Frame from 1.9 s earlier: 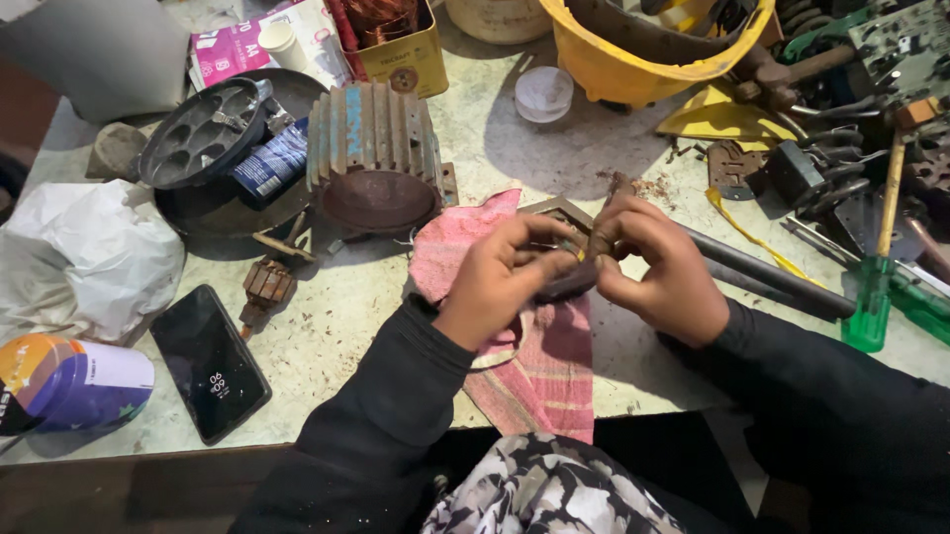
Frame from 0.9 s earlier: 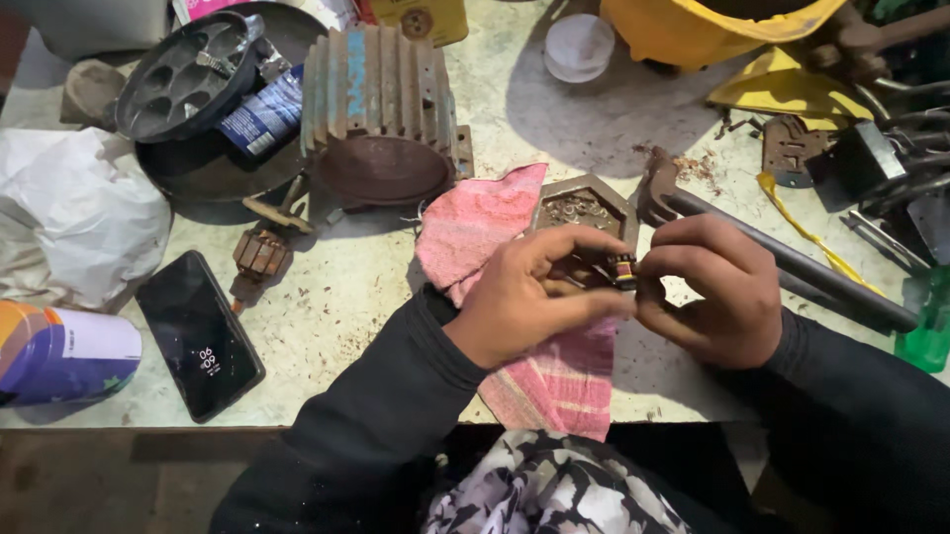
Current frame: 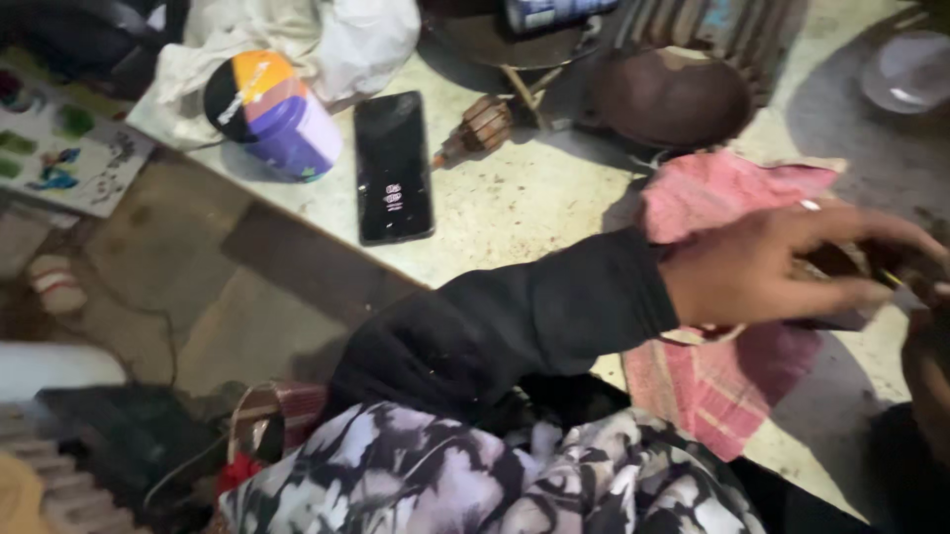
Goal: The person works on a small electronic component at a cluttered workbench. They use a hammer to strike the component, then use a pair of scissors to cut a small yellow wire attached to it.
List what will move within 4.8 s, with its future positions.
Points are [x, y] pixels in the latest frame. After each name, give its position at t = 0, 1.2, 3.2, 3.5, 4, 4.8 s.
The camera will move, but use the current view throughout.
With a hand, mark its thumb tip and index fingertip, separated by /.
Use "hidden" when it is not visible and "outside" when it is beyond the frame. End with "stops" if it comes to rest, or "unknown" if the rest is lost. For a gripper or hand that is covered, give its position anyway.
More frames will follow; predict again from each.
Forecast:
small electronic component with yellow band: [891, 279] [830, 302] hidden [936, 263] [916, 303] [922, 291]
left hand: [874, 302]/[916, 251] [795, 307]/[834, 268] outside [922, 290]/outside [878, 304]/outside [887, 309]/[939, 264]
right hand: [885, 324]/[900, 311] [840, 336]/[884, 301] [866, 259]/[899, 243] [946, 283]/outside [913, 324]/outside [929, 311]/outside

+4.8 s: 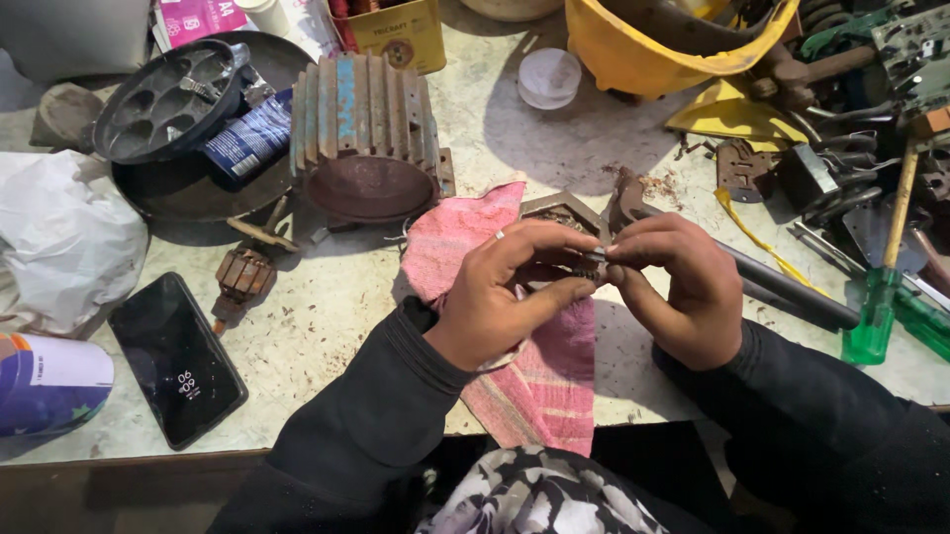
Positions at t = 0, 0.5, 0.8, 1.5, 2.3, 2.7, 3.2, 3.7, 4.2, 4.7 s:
small electronic component with yellow band: [597, 264] [592, 265] [588, 263] [584, 261] [595, 256] [592, 252] [542, 225] [546, 220] [552, 202] [525, 186]
orange-handled scissors: hidden hidden hidden hidden hidden hidden outside outside outside [854, 244]
left hand: [582, 291]/[587, 246] [584, 294]/[588, 242] [584, 293]/[586, 238] [559, 248]/[584, 245] [574, 258]/[573, 248] [576, 271]/[582, 233] [528, 237]/[535, 207] [531, 229]/[545, 202] [543, 212]/[555, 187] [509, 193]/[532, 164]
right hand: [617, 270]/[616, 251] [616, 275]/[612, 254] [614, 277]/[613, 259] [609, 272]/[600, 251] [612, 272]/[605, 243] [614, 265]/[600, 240] [635, 232]/[634, 206] outside [927, 328]/[939, 271] [804, 283]/[825, 212]

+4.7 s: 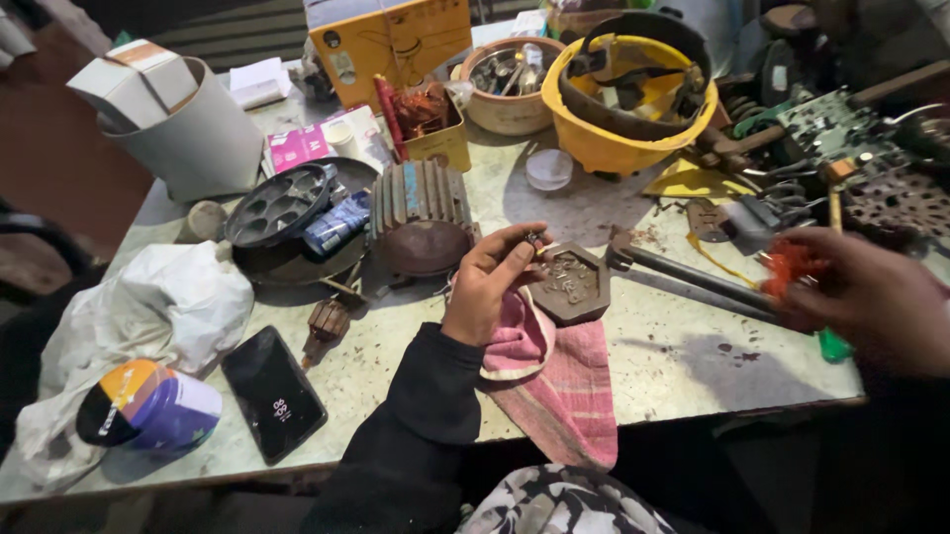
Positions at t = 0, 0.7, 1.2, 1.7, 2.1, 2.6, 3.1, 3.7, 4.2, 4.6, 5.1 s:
small electronic component with yellow band: [536, 243] [498, 243] [518, 265] [518, 264] [525, 270] [532, 277] [538, 267] [530, 262] [525, 260] [522, 261] [529, 248]
orange-handled scissors: [778, 258] [599, 276] [588, 289] [589, 287] [595, 269] [603, 257] [592, 300] [591, 292] [588, 296] [575, 298] [595, 290]
left hand: [524, 248]/[539, 228] [483, 244]/[506, 223] [500, 261]/[525, 246] [502, 262]/[524, 248] [510, 271]/[526, 250] [525, 274]/[543, 264] [527, 266]/[545, 259] [540, 278]/[528, 254] [537, 272]/[517, 252] [529, 273]/[513, 259] [528, 261]/[526, 226]
right hand: [769, 303]/[770, 247] [622, 322]/[595, 275] [611, 341]/[580, 293] [608, 337]/[579, 287] [606, 322]/[584, 269] [612, 297]/[594, 256] [612, 331]/[582, 298] [614, 332]/[588, 291] [602, 329]/[576, 305] [595, 338]/[574, 294] [615, 309]/[586, 302]

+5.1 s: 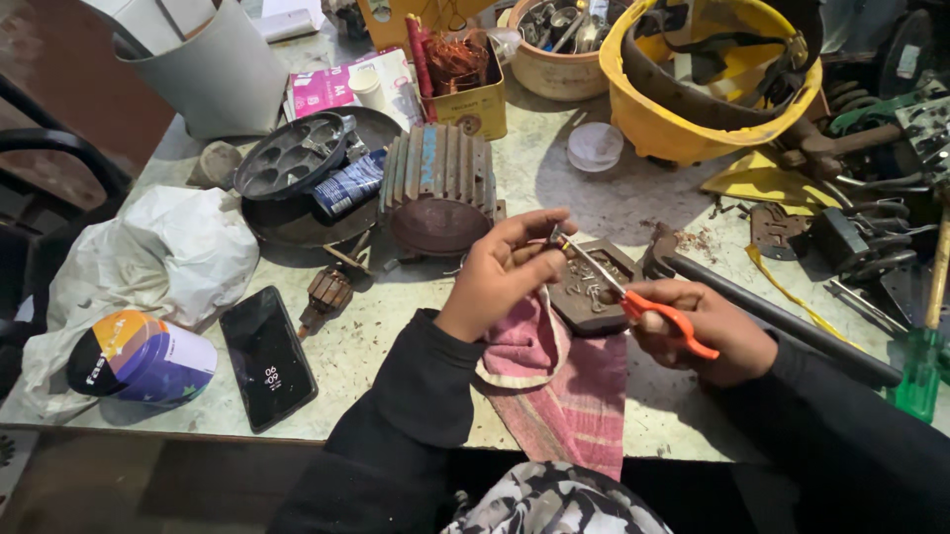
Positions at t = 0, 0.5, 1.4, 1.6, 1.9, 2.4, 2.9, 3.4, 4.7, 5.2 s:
small electronic component with yellow band: [560, 239] [554, 251] [554, 243] [560, 256] [558, 274] [564, 257] [561, 259] [553, 268] [561, 256] [562, 266]
orange-handled scissors: [631, 301] [608, 314] [626, 298] [625, 297] [628, 290] [621, 300] [645, 312] [625, 322] [641, 292] [635, 301]
left hand: [556, 255]/[560, 213] [539, 239]/[559, 236] [535, 236]/[560, 222] [544, 247]/[566, 226] [549, 253]/[576, 258] [579, 280]/[579, 240] [579, 281]/[572, 239] [565, 290]/[589, 234] [546, 262]/[572, 233] [549, 263]/[577, 241]
right hand: [649, 319]/[616, 303] [627, 347]/[604, 299] [649, 337]/[628, 285] [644, 335]/[623, 281] [638, 322]/[624, 272] [644, 338]/[622, 281] [667, 335]/[635, 310] [649, 363]/[623, 309] [656, 342]/[646, 271] [645, 348]/[633, 278]

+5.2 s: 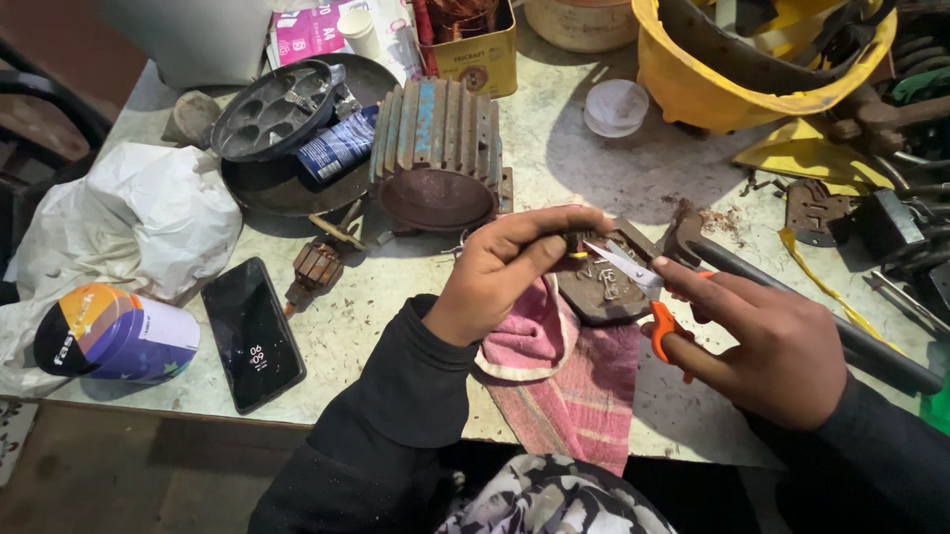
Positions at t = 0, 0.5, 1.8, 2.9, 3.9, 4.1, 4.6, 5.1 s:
small electronic component with yellow band: [576, 246] [582, 255] [632, 316] [658, 336] [627, 288] [622, 271] [616, 258] [594, 235]
orange-handled scissors: [656, 288] [681, 292] [715, 250] [715, 250] [716, 258] [714, 260] [712, 257] [719, 267]
left hand: [560, 242]/[594, 217] [565, 252]/[598, 233] [618, 330]/[643, 297] [636, 337]/[658, 319] [623, 299]/[624, 272] [610, 287]/[613, 256] [607, 279]/[598, 247] [577, 239]/[593, 220]
right hand: [661, 337]/[654, 261] [686, 321]/[692, 253] [659, 341]/[659, 315] [678, 336]/[687, 325] [711, 292]/[719, 259] [707, 297]/[725, 252] [696, 296]/[724, 276] [702, 305]/[713, 245]

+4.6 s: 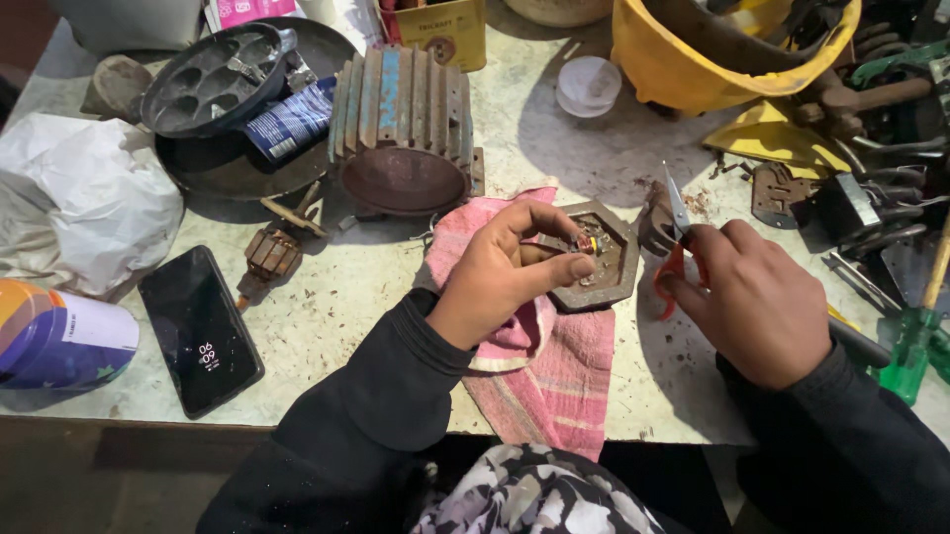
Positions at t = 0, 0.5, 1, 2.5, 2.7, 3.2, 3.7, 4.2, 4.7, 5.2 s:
small electronic component with yellow band: [588, 245] [566, 221] [570, 220] [583, 254] [569, 242] [566, 240] [563, 241] [556, 237] [564, 241] [568, 235]
orange-handled scissors: [681, 242] [690, 253] [639, 300] [640, 303] [655, 289] [640, 274] [643, 271] [625, 274] stops
left hand: [579, 266]/[570, 233] [549, 225]/[564, 205] [550, 235]/[565, 197] [565, 256]/[575, 243] [549, 241]/[563, 229] [549, 241]/[560, 225] [550, 242]/[558, 226] [531, 223]/[555, 227] [538, 228]/[564, 234] [548, 235]/[563, 216]
right hand: [664, 281]/[692, 261] [672, 291]/[683, 231] [651, 349]/[626, 284] [646, 357]/[622, 283] [668, 337]/[651, 269] [659, 324]/[641, 254] [663, 319]/[643, 250] [630, 312]/[627, 263] [635, 300]/[634, 255] [631, 317]/[630, 255]

